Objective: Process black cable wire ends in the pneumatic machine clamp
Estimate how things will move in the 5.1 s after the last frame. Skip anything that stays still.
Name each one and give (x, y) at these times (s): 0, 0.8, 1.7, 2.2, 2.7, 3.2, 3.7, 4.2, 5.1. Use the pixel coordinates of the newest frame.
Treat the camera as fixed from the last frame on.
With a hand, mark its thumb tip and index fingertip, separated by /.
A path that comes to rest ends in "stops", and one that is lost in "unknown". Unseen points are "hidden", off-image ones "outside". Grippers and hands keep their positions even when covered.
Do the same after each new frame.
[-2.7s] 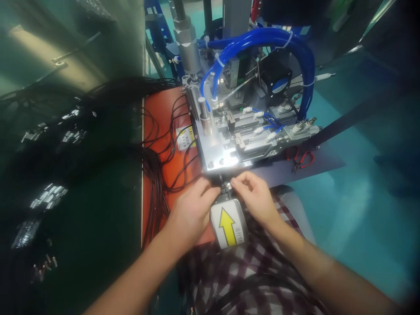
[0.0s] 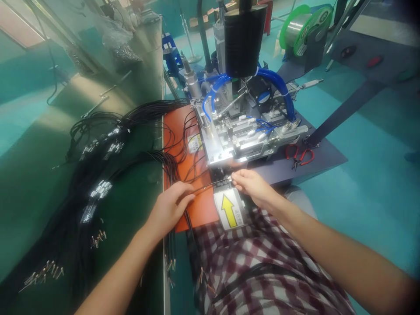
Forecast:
black cable: (202, 188) (203, 186) (202, 182) (200, 184) (198, 187) (197, 191) (195, 178) (194, 178) (192, 179)
left hand: (191, 195)/(194, 194) (188, 194)/(194, 193) (186, 203)/(192, 190) (186, 203)/(193, 190) (185, 203)/(192, 191) (184, 203)/(193, 191) (182, 192)/(191, 180) (183, 188)/(192, 178) (194, 180)/(191, 175)
right hand: (226, 173)/(236, 181) (226, 172)/(237, 181) (227, 173)/(235, 181) (229, 173)/(238, 183) (252, 178)/(260, 193) (264, 213)/(271, 224) (260, 224)/(269, 236) (253, 237)/(262, 247) (197, 241)/(203, 253)

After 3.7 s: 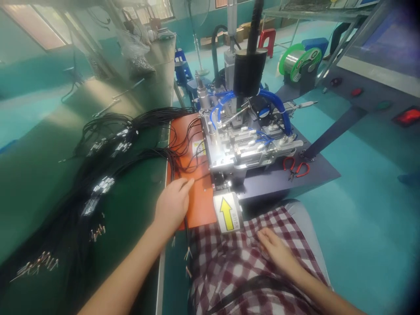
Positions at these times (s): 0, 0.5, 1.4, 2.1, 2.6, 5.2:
black cable: hidden hidden (188, 217) (197, 205) (197, 195) hidden
bunch of black cables: (173, 164) (173, 164) (173, 164) (173, 164) (173, 164) (181, 178)
left hand: (184, 192)/(193, 182) (185, 189)/(194, 180) (195, 182)/(193, 178) (195, 179)/(193, 179) (162, 178)/(167, 179) (144, 162)/(139, 155)
right hand: (256, 230)/(264, 243) (248, 243)/(257, 254) (195, 240)/(200, 252) (215, 222)/(220, 234) (226, 210)/(234, 223) unknown

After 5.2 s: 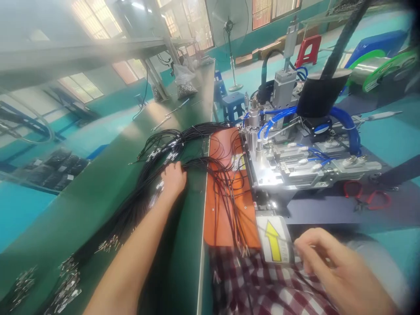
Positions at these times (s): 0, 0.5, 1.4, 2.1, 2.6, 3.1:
black cable: hidden hidden hidden hidden (217, 231) (234, 214)
bunch of black cables: (220, 188) (223, 196) (220, 195) (213, 196) (203, 199) (202, 183)
left hand: (190, 170)/(186, 163) (218, 195)/(215, 196) (190, 200)/(187, 208) (209, 203)/(222, 189) (201, 215)/(209, 210) (204, 178)/(196, 169)

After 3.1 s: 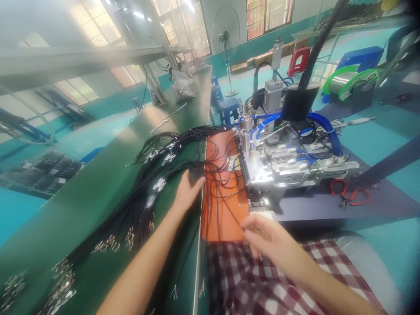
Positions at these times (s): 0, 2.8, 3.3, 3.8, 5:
black cable: (228, 209) hidden hidden (214, 215) (214, 215)
bunch of black cables: (198, 182) (206, 202) stops
black cables with silver plugs: hidden (171, 153) (174, 157) (209, 183) (204, 192)
left hand: (201, 178)/(193, 170) (167, 141)/(178, 146) (172, 148)/(183, 152) (214, 186)/(205, 200) (218, 195)/(211, 202)

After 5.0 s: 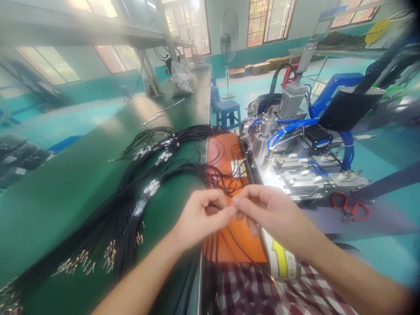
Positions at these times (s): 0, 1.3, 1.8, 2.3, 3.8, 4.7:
black cable: (241, 248) (241, 248) (243, 239) (245, 232) (256, 217) (258, 216)
black cables with silver plugs: (222, 207) (219, 182) (162, 110) hidden hidden hidden
left hand: (238, 211)/(228, 219) (213, 178)/(219, 202) (158, 105)/(165, 110) (191, 133)/(192, 133) (274, 220)/(274, 226) (274, 216)/(271, 219)
right hand: (233, 198)/(239, 216) (246, 200)/(249, 214) unknown

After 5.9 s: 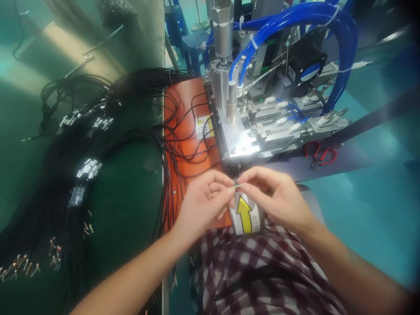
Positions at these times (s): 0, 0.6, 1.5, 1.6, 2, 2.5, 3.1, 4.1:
black cable: (217, 190) (216, 191) (213, 188) (212, 188) (214, 191) (214, 191) (216, 191) (222, 200)
left hand: (240, 187)/(232, 188) (240, 189)/(236, 193) (233, 184)/(228, 189) (233, 184)/(229, 190) (236, 187)/(230, 194) (237, 187)/(232, 194) (237, 189)/(233, 194) (240, 199)/(242, 205)
right hand: (241, 184)/(239, 188) (241, 182)/(239, 189) (235, 184)/(236, 189) (235, 185)/(237, 190) (241, 179)/(239, 188) (238, 181)/(239, 192) (238, 187)/(238, 192) (241, 191)/(248, 199)

